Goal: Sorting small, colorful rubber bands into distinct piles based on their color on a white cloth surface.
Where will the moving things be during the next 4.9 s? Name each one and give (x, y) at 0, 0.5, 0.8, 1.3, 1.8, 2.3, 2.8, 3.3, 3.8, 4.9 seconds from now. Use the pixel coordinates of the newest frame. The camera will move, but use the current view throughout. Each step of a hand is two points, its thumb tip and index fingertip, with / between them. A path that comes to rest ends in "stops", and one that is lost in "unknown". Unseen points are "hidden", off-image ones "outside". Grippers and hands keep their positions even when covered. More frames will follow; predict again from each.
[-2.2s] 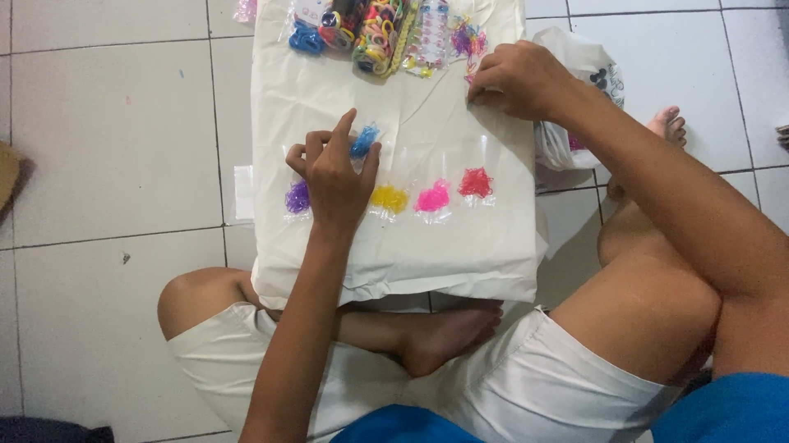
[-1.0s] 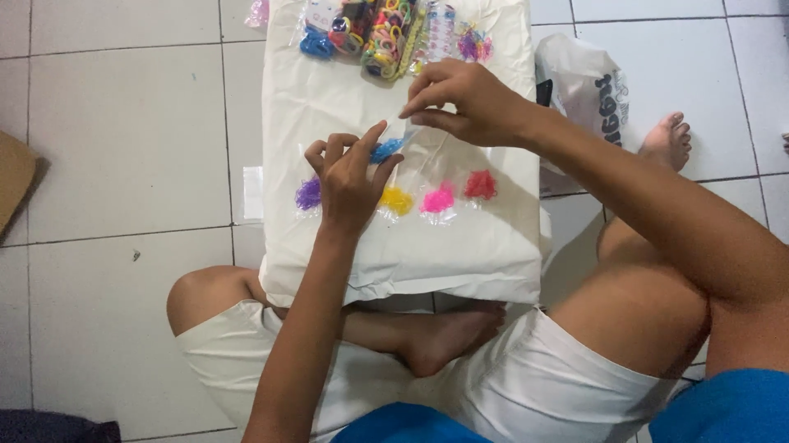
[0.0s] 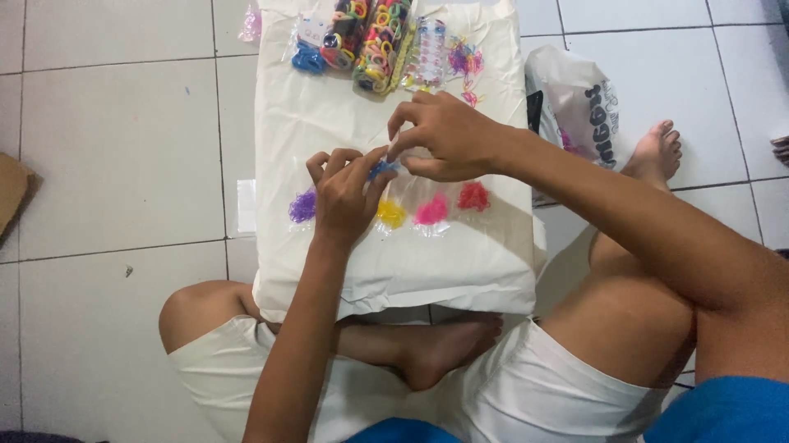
small clear bag of blue rubber bands: (381, 169) (361, 152) (361, 159) stops
red rubber band: hidden hidden hidden hidden hidden (446, 125) (425, 132) (425, 132) (425, 132) (478, 145)
left hand: (396, 168)/(384, 150) (366, 148)/(358, 148) (365, 150)/(341, 121) (366, 150)/(358, 131) (370, 152)/(370, 142) (372, 152)/(372, 143) (371, 154)/(372, 145) (371, 155)/(372, 145) (370, 156)/(372, 148) (473, 225)/(465, 189)
right hand: (410, 155)/(396, 160) (510, 91)/(491, 83) (486, 103)/(484, 93) (488, 98)/(484, 90) (488, 99)/(489, 94) (478, 96)/(472, 93) (484, 98)/(487, 97) (460, 118)/(463, 115) (442, 125)/(439, 118) (489, 148)/(487, 149)

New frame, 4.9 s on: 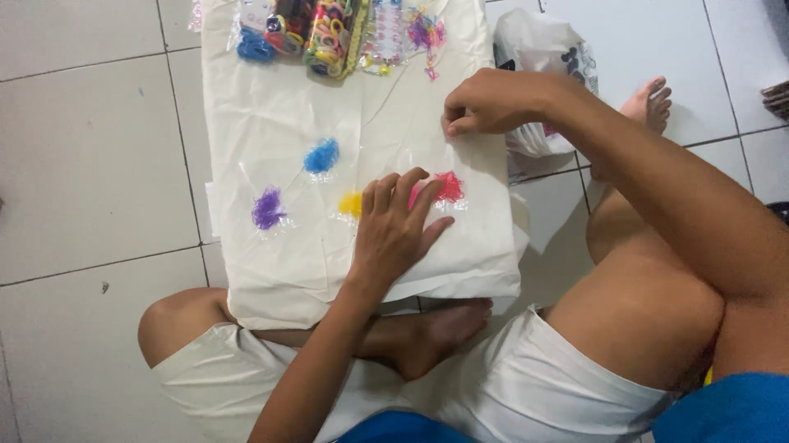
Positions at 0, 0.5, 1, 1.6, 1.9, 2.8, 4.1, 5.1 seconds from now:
red rubber band: (446, 130) (452, 146) (444, 161) stops
left hand: (447, 215)/(435, 180) (443, 209)/(428, 171) (442, 208)/(432, 173) (442, 205)/(431, 181) (405, 196)/(381, 168) (410, 215)/(383, 181) stops
right hand: (459, 132)/(458, 133) (463, 142)/(462, 140) (479, 106)/(456, 122) (451, 78)/(456, 76) (457, 95)/(458, 93) (424, 153)/(418, 155) (450, 73)/(451, 68) (450, 123)/(445, 119)

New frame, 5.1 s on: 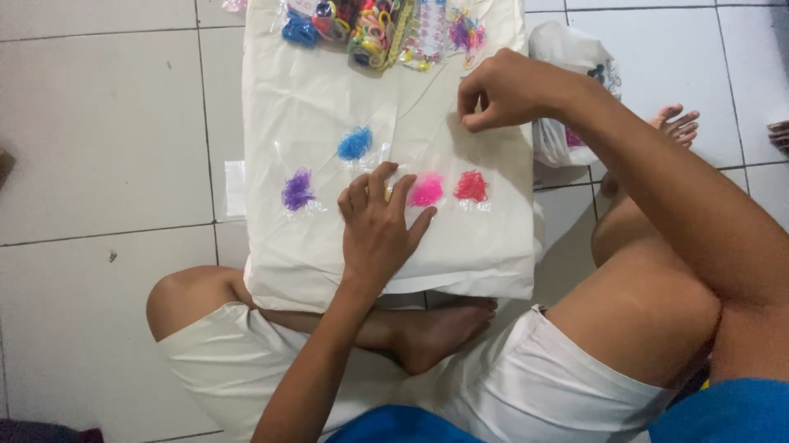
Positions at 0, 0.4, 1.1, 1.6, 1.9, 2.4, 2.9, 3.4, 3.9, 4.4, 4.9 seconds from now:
small clear bag of purple rubber bands: (297, 190) (297, 190) (297, 190) (297, 190) (297, 190) (297, 190) (297, 190) (297, 190) (297, 190) (297, 190) (272, 194)
purple rubber band: hidden (466, 76) (466, 76) (466, 76) (466, 76) (466, 76) (466, 76) (465, 81) (465, 83) (466, 78) (444, 67)
left hand: (429, 206)/(409, 178) (452, 239)/(452, 205) (454, 252)/(455, 207) (456, 252)/(454, 205) (455, 252)/(456, 206) (455, 253)/(456, 205) (458, 255)/(456, 207) (456, 254)/(456, 208) (449, 237)/(445, 200) (400, 201)/(378, 174) (291, 194)/(268, 179)
right hand: (478, 122)/(473, 118) (495, 131)/(494, 128) (480, 147)/(482, 145) (499, 70)/(493, 62) (477, 84)/(475, 80) (495, 39)/(486, 36) (480, 52)/(480, 48) (476, 79)/(470, 72) (479, 81)/(475, 76) (477, 75)/(476, 70) (454, 67)/(456, 63)

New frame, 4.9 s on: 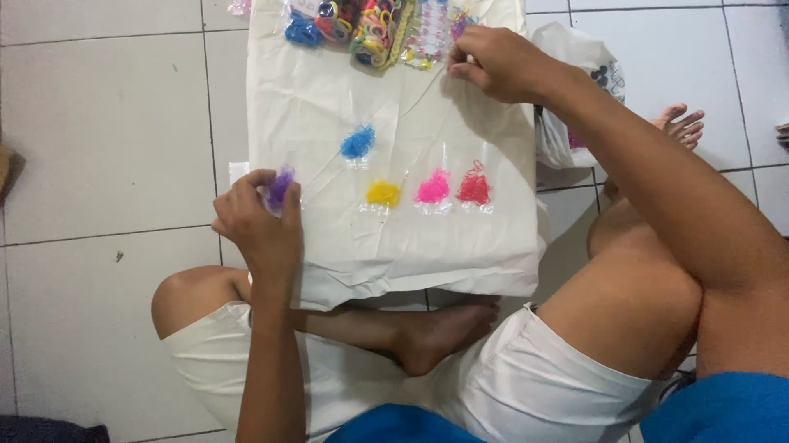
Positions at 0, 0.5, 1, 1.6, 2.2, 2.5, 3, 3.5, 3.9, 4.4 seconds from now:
small clear bag of purple rubber bands: (280, 190) (368, 194) (370, 200) (373, 206) (362, 213) (356, 204) (352, 198) (322, 187) stops
purple rubber band: (450, 69) (398, 146) (378, 170) hidden hidden hidden hidden hidden hidden hidden
left hand: (298, 191)/(276, 175) (384, 205)/(366, 173) (388, 209)/(368, 176) (388, 217)/(369, 176) (392, 216)/(382, 190) (373, 201)/(361, 178) (369, 196)/(355, 169) (325, 175)/(287, 135) (349, 183)/(294, 136) (351, 184)/(299, 139)
right hand: (459, 70)/(462, 65) (407, 146)/(411, 142) (389, 165)/(390, 168) (425, 185)/(386, 188) (394, 205)/(378, 213) (472, 60)/(437, 59) (497, 39)/(492, 22) (495, 50)/(490, 42) (496, 60)/(490, 48) (485, 54)/(491, 46)

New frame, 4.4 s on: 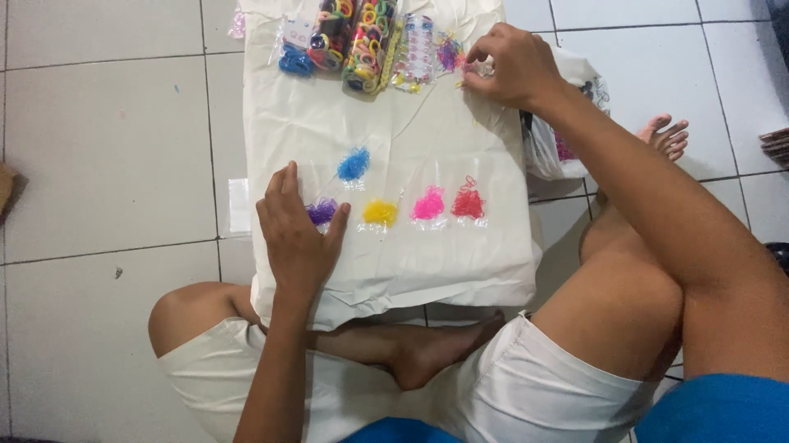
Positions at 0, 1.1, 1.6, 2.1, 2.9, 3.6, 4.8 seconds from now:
left hand: (345, 206)/(292, 165) (344, 208)/(294, 166) (345, 209)/(295, 166) (348, 204)/(302, 164) (459, 213)/(438, 172) (460, 211)/(443, 183) (457, 207)/(441, 178)
right hand: (474, 73)/(479, 65) (476, 80)/(481, 79) (475, 81)/(479, 80) (474, 82)/(478, 78) (487, 154)/(487, 154) (502, 181)/(476, 170) (502, 135)/(500, 134)

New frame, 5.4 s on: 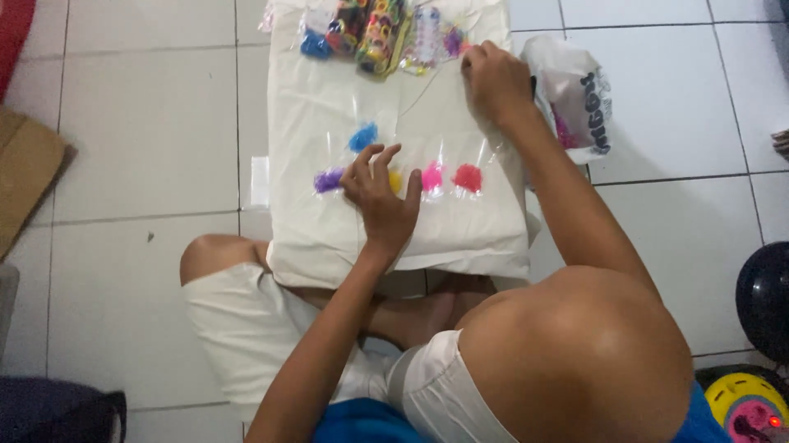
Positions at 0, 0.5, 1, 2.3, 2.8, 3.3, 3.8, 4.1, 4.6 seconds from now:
small clear bag of yellow rubber bands: (394, 181) (394, 183) (393, 165) (412, 179) (410, 184) (412, 183) (410, 186) (410, 186) (405, 177)
yellow rubber band: hidden hidden (481, 104) (450, 152) (431, 173) hidden hidden hidden hidden
left hand: (413, 173)/(398, 147) (402, 177)/(381, 145) (407, 172)/(382, 134) (431, 183)/(417, 142) (438, 192)/(421, 147) (438, 192)/(425, 148) (439, 192)/(428, 153) (438, 189)/(430, 158) (424, 166)/(404, 140)
right hand: (469, 65)/(473, 64) (490, 104)/(476, 96) (480, 106)/(482, 104) (454, 153)/(451, 150) (466, 183)/(430, 167) (434, 185)/(431, 180) (427, 172)/(434, 183) (430, 170)/(441, 190) (492, 84)/(492, 62)

